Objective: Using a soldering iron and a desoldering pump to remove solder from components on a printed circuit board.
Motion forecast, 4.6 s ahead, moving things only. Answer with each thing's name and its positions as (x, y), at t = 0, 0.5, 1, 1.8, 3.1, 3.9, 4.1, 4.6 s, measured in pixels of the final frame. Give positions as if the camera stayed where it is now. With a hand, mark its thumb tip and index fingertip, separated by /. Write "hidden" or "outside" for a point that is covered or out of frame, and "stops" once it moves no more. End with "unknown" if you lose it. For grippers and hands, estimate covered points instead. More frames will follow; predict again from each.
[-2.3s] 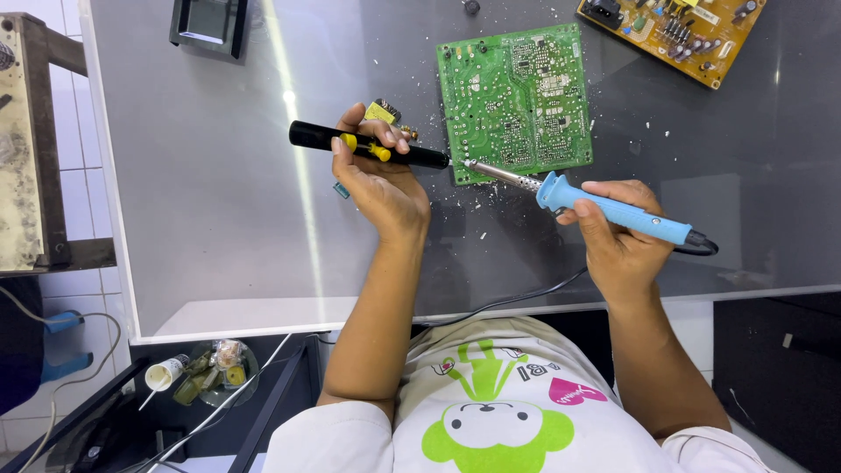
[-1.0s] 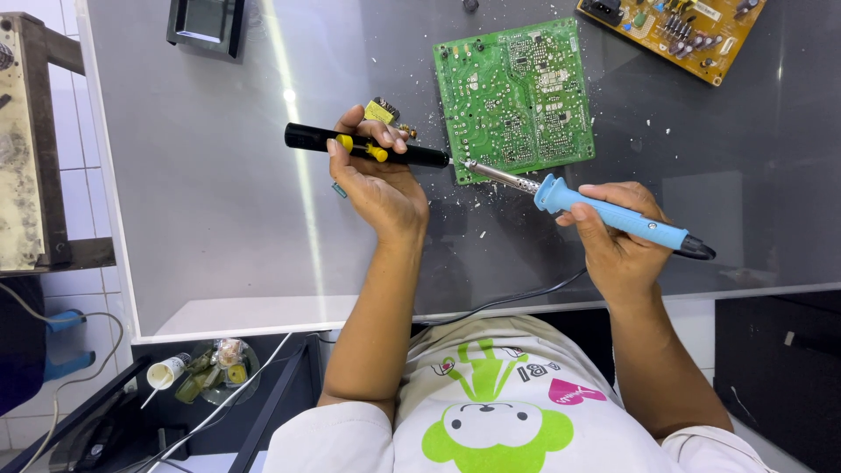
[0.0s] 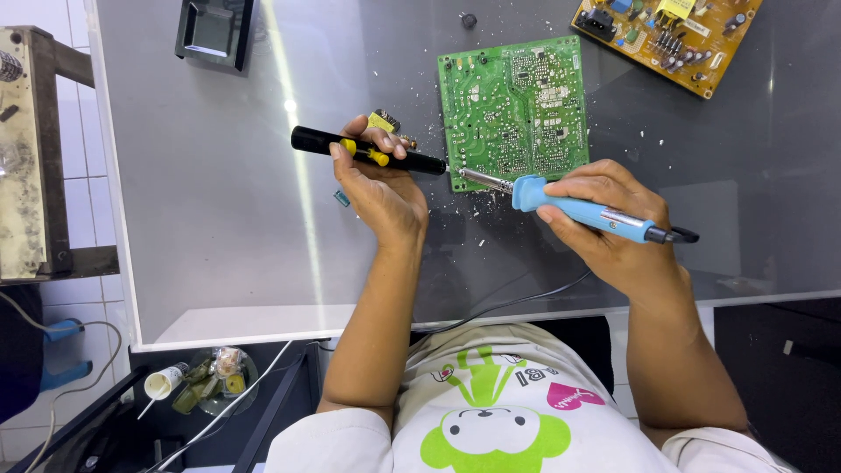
blue soldering iron: (557, 200) (558, 201) (548, 215) (545, 222) (563, 216) (623, 191) (648, 204) (598, 210)
black and yellow desoldering pump: (369, 151) (369, 151) (370, 152) (368, 164) (391, 163) (362, 180) (354, 175) (351, 167)
left hand: (332, 148)/(360, 122) (332, 147)/(361, 123) (336, 148)/(366, 128) (389, 154)/(353, 132) (413, 155)/(385, 128) (332, 162)/(359, 144) (337, 161)/(336, 142) (334, 163)/(348, 146)
right hand: (543, 202)/(549, 191) (548, 210)/(546, 194) (552, 241)/(541, 213) (548, 245)/(541, 226) (562, 229)/(566, 205) (660, 185)/(637, 185) (689, 193)/(668, 198) (608, 203)/(607, 198)

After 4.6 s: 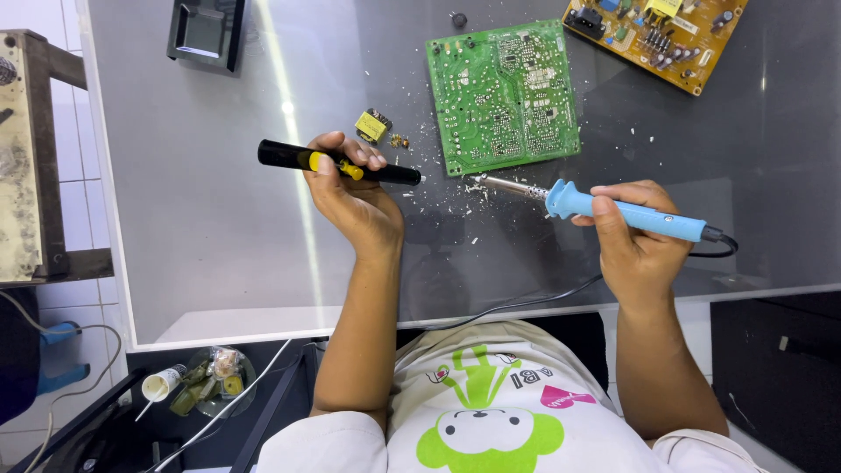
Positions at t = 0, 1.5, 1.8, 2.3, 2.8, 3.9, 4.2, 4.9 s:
blue soldering iron: (589, 205) (583, 169) (581, 167) (579, 161) (575, 179) (563, 199) (578, 190) (588, 205)
black and yellow desoldering pump: (342, 164) (359, 162) (360, 162) (362, 161) (364, 162) (375, 162) (387, 161) (346, 181)
left hand: (325, 160)/(338, 144) (360, 148)/(342, 136) (359, 152)/(344, 135) (365, 149)/(351, 137) (369, 151)/(354, 138) (395, 153)/(367, 136) (408, 152)/(382, 130) (276, 183)/(369, 197)
right hand: (598, 198)/(598, 193) (599, 151)/(590, 157) (596, 153)/(592, 160) (588, 153)/(587, 152) (567, 176)/(573, 170) (563, 205)/(565, 195) (584, 191)/(584, 182) (607, 205)/(601, 198)

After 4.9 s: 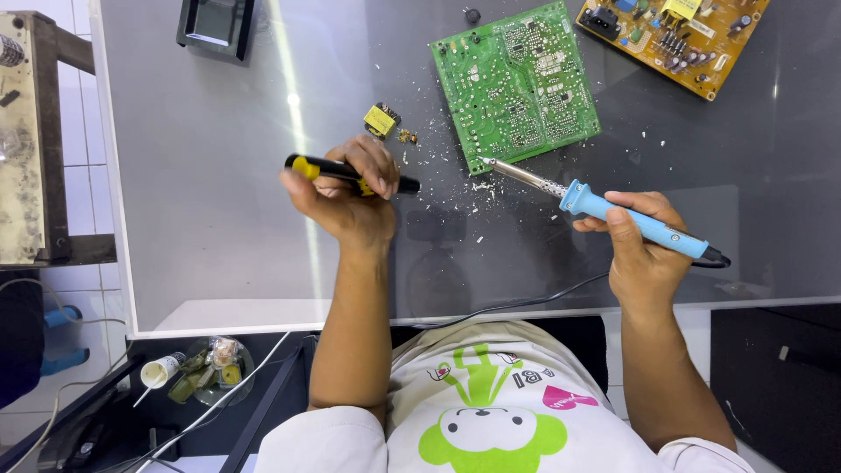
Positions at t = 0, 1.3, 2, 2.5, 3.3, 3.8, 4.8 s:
blue soldering iron: (597, 208) (580, 202) (573, 188) (577, 189) (573, 191) (572, 189) (562, 162)
black and yellow desoldering pump: (355, 175) (375, 156) (359, 148) (359, 148) stops
left hand: (285, 174)/(377, 192) (338, 151)/(359, 131) (314, 148)/(336, 124) (321, 146)/(343, 123) (323, 144)/(345, 124) (324, 145)/(346, 124) (329, 144)/(351, 121)
right hand: (616, 209)/(610, 201) (596, 201)/(592, 195) (591, 186)/(583, 182) (596, 188)/(589, 183) (584, 188)/(582, 184) (573, 187)/(575, 180) (549, 149)/(558, 153)

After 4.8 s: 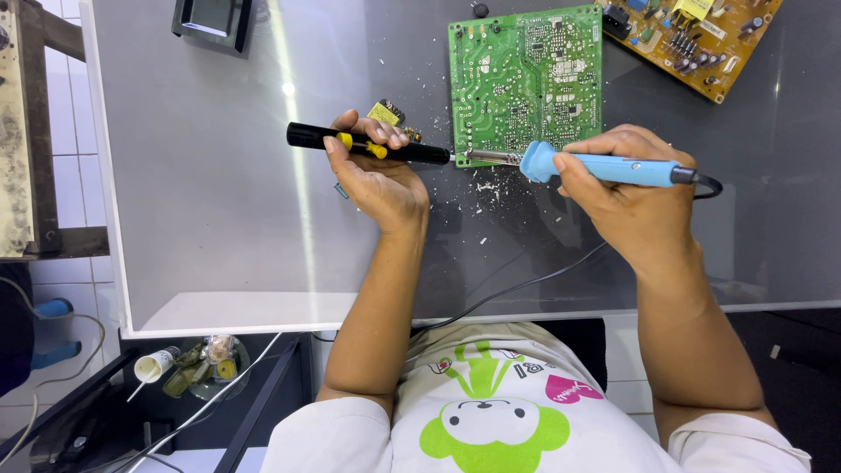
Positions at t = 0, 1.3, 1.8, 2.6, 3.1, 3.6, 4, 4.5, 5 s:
blue soldering iron: (573, 166) (582, 170) (631, 163) (608, 101) (671, 122) (659, 120) (602, 98) (623, 116) (621, 119)
black and yellow desoldering pump: (369, 145) (374, 144) (411, 146) (350, 159) (356, 123) (383, 104) (416, 148) (362, 136) (392, 135)
green circuit board: (527, 85) (527, 85) (527, 85) (527, 85) (527, 85) (527, 85) (509, 88) (500, 90) (500, 90)
left hand: (332, 141)/(354, 118) (393, 137)/(359, 113) (435, 142)/(408, 112) (324, 146)/(316, 104) (371, 112)/(329, 89) (397, 93)/(372, 55) (431, 135)/(422, 100) (390, 121)/(345, 93) (419, 120)/(383, 88)
right hand: (560, 152)/(568, 157) (580, 161)/(586, 160) (655, 156)/(650, 154) (640, 100)/(626, 97) (680, 134)/(685, 114) (700, 101)/(666, 115) (643, 86)/(611, 95) (660, 97)/(626, 106) (654, 97)/(622, 108)

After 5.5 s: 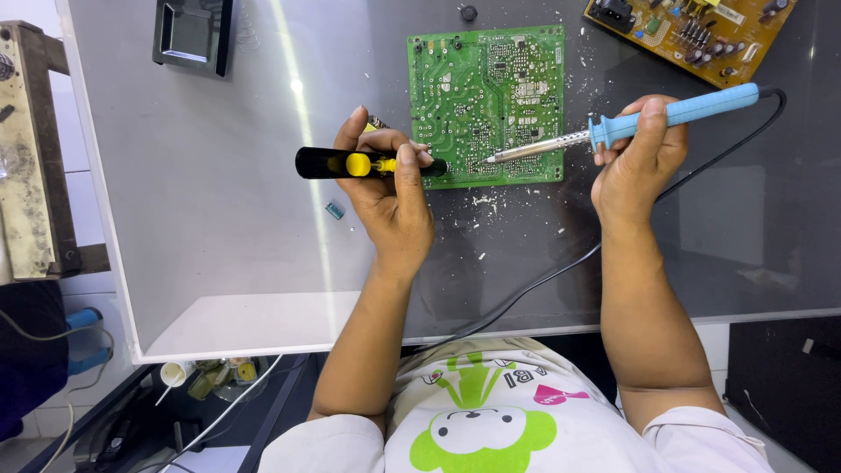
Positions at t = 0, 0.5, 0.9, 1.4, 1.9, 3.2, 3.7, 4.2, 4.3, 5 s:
blue soldering iron: (626, 126) (628, 130) (624, 137) (620, 149) (624, 168) (624, 183) (614, 186) (613, 204) stops
black and yellow desoldering pump: (373, 164) (368, 165) (384, 153) (389, 151) (399, 150) (323, 177) (365, 170) (375, 173) stops
left hand: (403, 147)/(359, 117) (390, 149)/(345, 119) (410, 137)/(360, 106) (416, 135)/(370, 103) (425, 135)/(381, 103) (289, 171)/(311, 145) (371, 169)/(373, 140) (399, 173)/(391, 140) stops
right hand: (660, 102)/(627, 114) (636, 112)/(625, 123) (619, 125)/(611, 134) (609, 143)/(606, 141) (611, 163)/(613, 155) (649, 174)/(630, 173) (632, 180)/(618, 175) (632, 197)/(620, 193) stops

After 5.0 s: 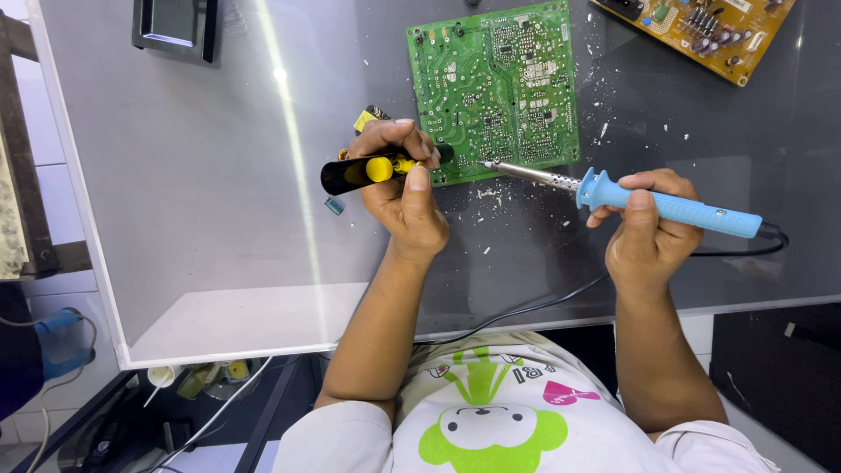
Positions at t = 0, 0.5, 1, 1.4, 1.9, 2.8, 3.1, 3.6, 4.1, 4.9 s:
blue soldering iron: (623, 197) (604, 192) (594, 164) (596, 138) (628, 160) (666, 174) (678, 170) (686, 154) (664, 164) (655, 165)
black and yellow desoldering pump: (390, 166) (392, 167) (391, 160) (381, 152) (405, 149) (350, 163) (341, 159) (431, 136) (399, 169) (401, 172)
green circuit board: (493, 93) (493, 93) (493, 93) (493, 93) (493, 93) (493, 93) (493, 93) (505, 82) (497, 89) (498, 91)
left hand: (415, 168)/(407, 132) (421, 164)/(411, 131) (424, 156)/(408, 126) (405, 148)/(387, 116) (441, 141)/(417, 110) (301, 145)/(347, 123) (300, 146)/(313, 123) (486, 139)/(445, 101) (460, 178)/(416, 113) (459, 177)/(415, 113)
right hand: (642, 190)/(628, 184) (600, 175)/(602, 175) (570, 145)/(577, 150) (580, 114)/(582, 152) (626, 146)/(625, 145) (703, 163)/(671, 165) (721, 159)/(685, 160) (725, 143)/(690, 147) (704, 150)/(670, 157) (684, 151)/(657, 158)

